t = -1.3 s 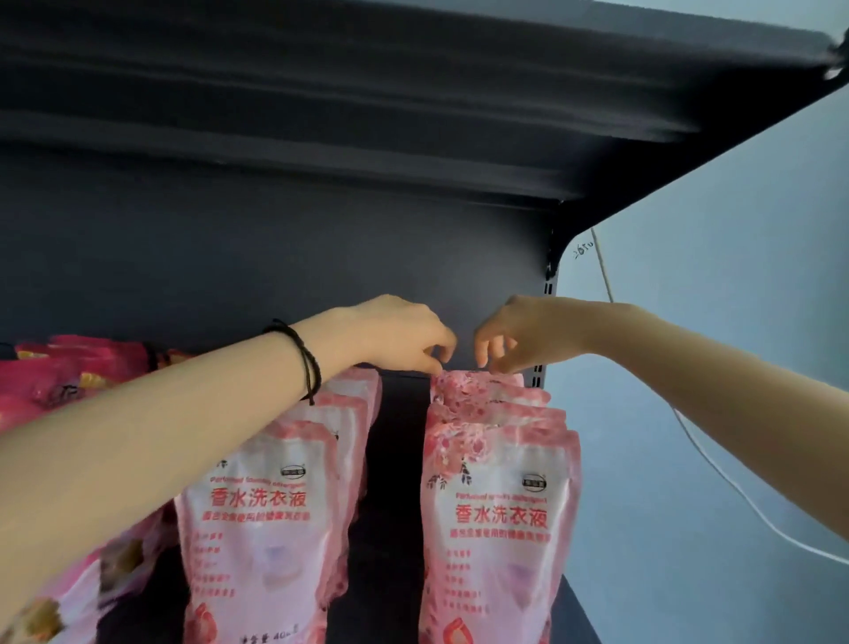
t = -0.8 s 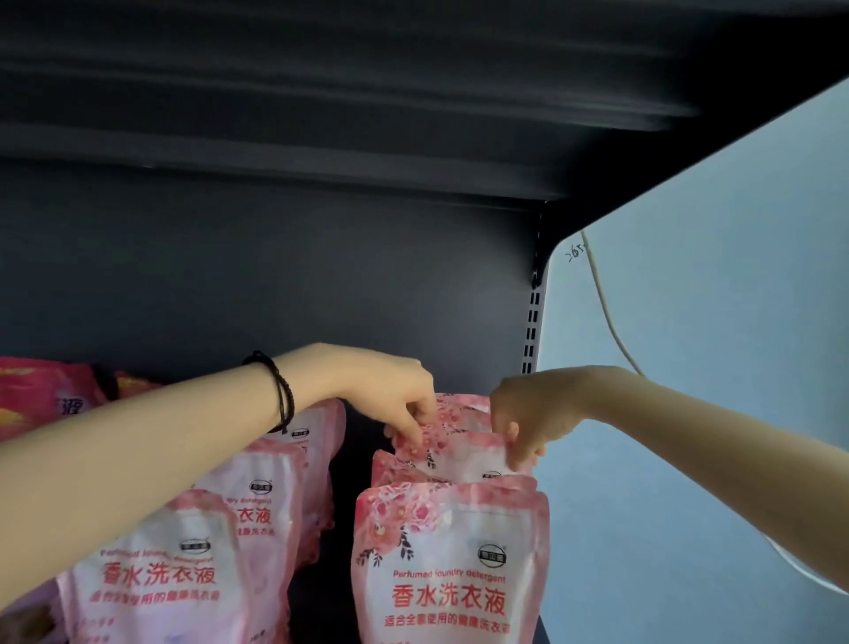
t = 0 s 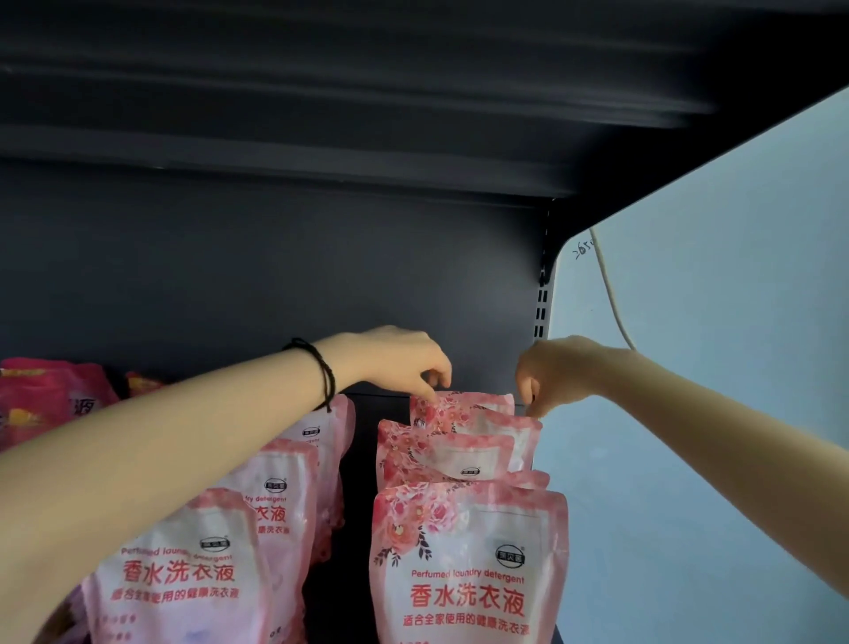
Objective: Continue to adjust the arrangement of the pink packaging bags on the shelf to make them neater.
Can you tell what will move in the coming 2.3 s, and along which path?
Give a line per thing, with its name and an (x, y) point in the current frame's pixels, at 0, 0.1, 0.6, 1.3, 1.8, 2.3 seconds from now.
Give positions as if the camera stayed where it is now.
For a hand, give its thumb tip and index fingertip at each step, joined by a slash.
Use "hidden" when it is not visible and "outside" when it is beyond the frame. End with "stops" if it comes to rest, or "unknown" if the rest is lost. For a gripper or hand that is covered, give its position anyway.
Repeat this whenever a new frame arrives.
pink floral detergent pouch: (491, 426) (486, 424) (453, 416) (450, 420) hidden hidden
left hand: (440, 400)/(447, 389) (444, 410)/(441, 404) (403, 401)/(394, 401) (408, 410)/(414, 413) (364, 474)/(385, 419) outside/(413, 621)
right hand: (527, 420)/(529, 411) (534, 421)/(528, 424) (486, 408)/(484, 410) (493, 413)/(497, 418) (577, 506)/(531, 488) (548, 620)/(487, 588)

